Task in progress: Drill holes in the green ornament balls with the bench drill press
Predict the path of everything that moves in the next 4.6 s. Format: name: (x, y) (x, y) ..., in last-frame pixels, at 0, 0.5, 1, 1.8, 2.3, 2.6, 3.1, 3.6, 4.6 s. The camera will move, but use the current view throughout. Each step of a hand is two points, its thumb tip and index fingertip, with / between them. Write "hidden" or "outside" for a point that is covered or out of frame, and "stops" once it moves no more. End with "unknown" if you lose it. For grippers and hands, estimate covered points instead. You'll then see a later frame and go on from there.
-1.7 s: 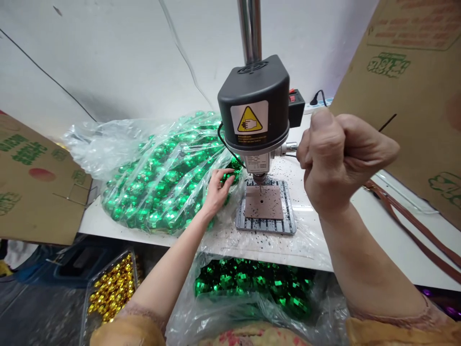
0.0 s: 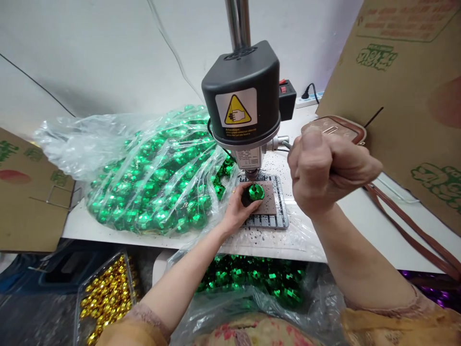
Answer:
green faceted ornament ball: (254, 194) (253, 195) (253, 195) (259, 309) stops
green faceted ornament ball: hidden hidden hidden hidden (228, 167) (228, 170) (239, 182) (247, 190) (254, 194)
left hand: (261, 200)/(254, 184) (261, 200)/(254, 184) (260, 201)/(253, 184) (235, 194)/(241, 190) (231, 177)/(235, 165) (232, 176)/(231, 164) (243, 184)/(238, 175) (252, 193)/(248, 179) (261, 200)/(254, 183)
right hand: (304, 134)/(309, 177) (304, 155)/(314, 189) (294, 170)/(314, 199) (306, 88)/(305, 151) (306, 93)/(305, 153) (310, 96)/(304, 153) (312, 97)/(308, 153) (308, 97)/(307, 153) (305, 138)/(310, 177)

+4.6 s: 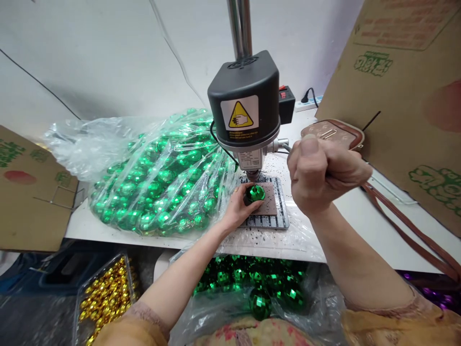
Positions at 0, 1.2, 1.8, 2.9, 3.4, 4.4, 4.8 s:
green faceted ornament ball: hidden hidden hidden (246, 193) (252, 196) stops
left hand: (261, 200)/(255, 184) (261, 209)/(251, 196) (220, 197)/(228, 193) (248, 187)/(249, 183) (259, 197)/(253, 186) (263, 199)/(254, 185) (263, 200)/(254, 185)
right hand: (303, 139)/(308, 177) (302, 99)/(304, 155) (304, 103)/(303, 156) (302, 109)/(306, 157) (302, 108)/(307, 159) (302, 138)/(310, 176) (300, 157)/(316, 188)

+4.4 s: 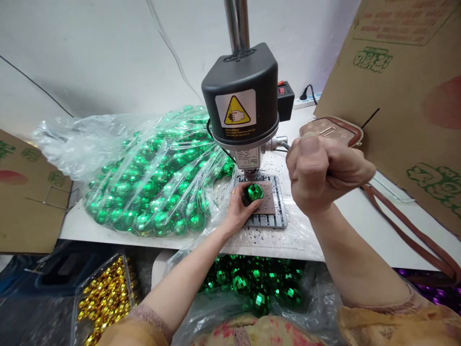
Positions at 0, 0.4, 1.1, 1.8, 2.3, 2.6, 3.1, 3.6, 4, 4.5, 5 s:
green faceted ornament ball: hidden hidden (225, 169) (225, 169) (226, 168) (238, 186) (250, 191) (254, 193) stops
left hand: (261, 198)/(252, 184) (261, 199)/(252, 184) (261, 198)/(252, 184) (234, 199)/(238, 197) (233, 175)/(230, 164) (239, 187)/(235, 176) (249, 193)/(246, 180) (259, 198)/(252, 183) stops
right hand: (302, 136)/(310, 176) (300, 156)/(315, 188) (295, 149)/(308, 186) (306, 89)/(307, 150) (304, 98)/(306, 154) (306, 99)/(307, 152) (305, 96)/(301, 155) (301, 105)/(302, 159) (304, 134)/(310, 177) (301, 154)/(313, 186) (292, 167)/(313, 195)

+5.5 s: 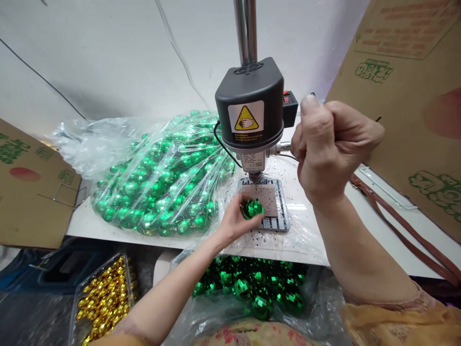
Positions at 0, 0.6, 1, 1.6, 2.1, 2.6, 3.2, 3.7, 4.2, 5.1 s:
green faceted ornament ball: hidden (227, 168) (227, 170) (246, 192) (241, 193) (252, 194) (257, 196) (256, 196) (257, 196) (253, 198)
left hand: (261, 217)/(253, 204) (225, 183)/(232, 177) (231, 177)/(229, 163) (247, 192)/(247, 181) (245, 194)/(242, 183) (258, 201)/(250, 184) (264, 203)/(256, 186) (264, 204)/(256, 185) (264, 205)/(257, 187) (263, 205)/(253, 191)
right hand: (307, 99)/(307, 152) (309, 101)/(305, 155) (308, 107)/(305, 157) (308, 109)/(309, 156) (308, 110)/(312, 158) (308, 112)/(309, 159) (306, 117)/(308, 165) (306, 145)/(312, 181) (302, 158)/(318, 189) (305, 104)/(310, 154)

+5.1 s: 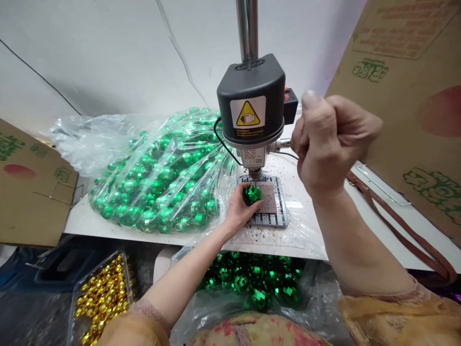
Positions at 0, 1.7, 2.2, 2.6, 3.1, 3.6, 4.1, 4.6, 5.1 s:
green faceted ornament ball: hidden (228, 166) (246, 188) (252, 191) (256, 194) (256, 193) (256, 194) (256, 193) (250, 208)
left hand: (262, 202)/(253, 188) (229, 166)/(228, 157) (252, 193)/(248, 179) (259, 197)/(251, 182) (261, 199)/(256, 184) (263, 200)/(254, 184) (262, 200)/(254, 185) (262, 200)/(254, 185) (260, 214)/(250, 200)
right hand: (306, 100)/(310, 150) (309, 100)/(309, 149) (309, 100)/(305, 149) (309, 102)/(305, 149) (304, 100)/(310, 150) (307, 131)/(308, 171) (304, 149)/(308, 181) (293, 168)/(315, 192) (305, 105)/(306, 154)

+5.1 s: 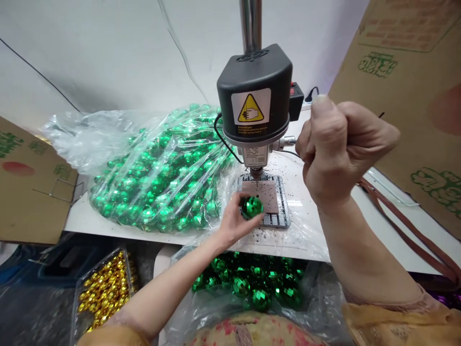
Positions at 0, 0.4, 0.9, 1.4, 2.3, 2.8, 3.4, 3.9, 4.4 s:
drill press feed lever: (292, 141) (290, 143) (289, 144) (291, 146) (298, 144) (297, 149) (297, 147) (299, 145) (301, 144)
large clear bag of green balls: (158, 173) (158, 173) (160, 175) (165, 168) (156, 171) (152, 175) (152, 178) stops
green faceted ornament ball: (251, 208) (221, 296) stops
green faceted ornament ball: hidden hidden hidden hidden hidden hidden (215, 196) (214, 193) (246, 199)
left hand: (262, 214)/(251, 199) (245, 230)/(247, 227) (156, 205)/(140, 202) (178, 192)/(170, 184) (201, 191)/(210, 187) (224, 204)/(214, 200) (226, 207)/(224, 205) (223, 194)/(217, 184) (248, 198)/(242, 185)
right hand: (314, 99)/(314, 154) (316, 105)/(319, 156) (319, 113)/(312, 164) (320, 114)/(310, 167) (323, 114)/(307, 165) (322, 119)/(311, 168) (317, 125)/(307, 170) stops

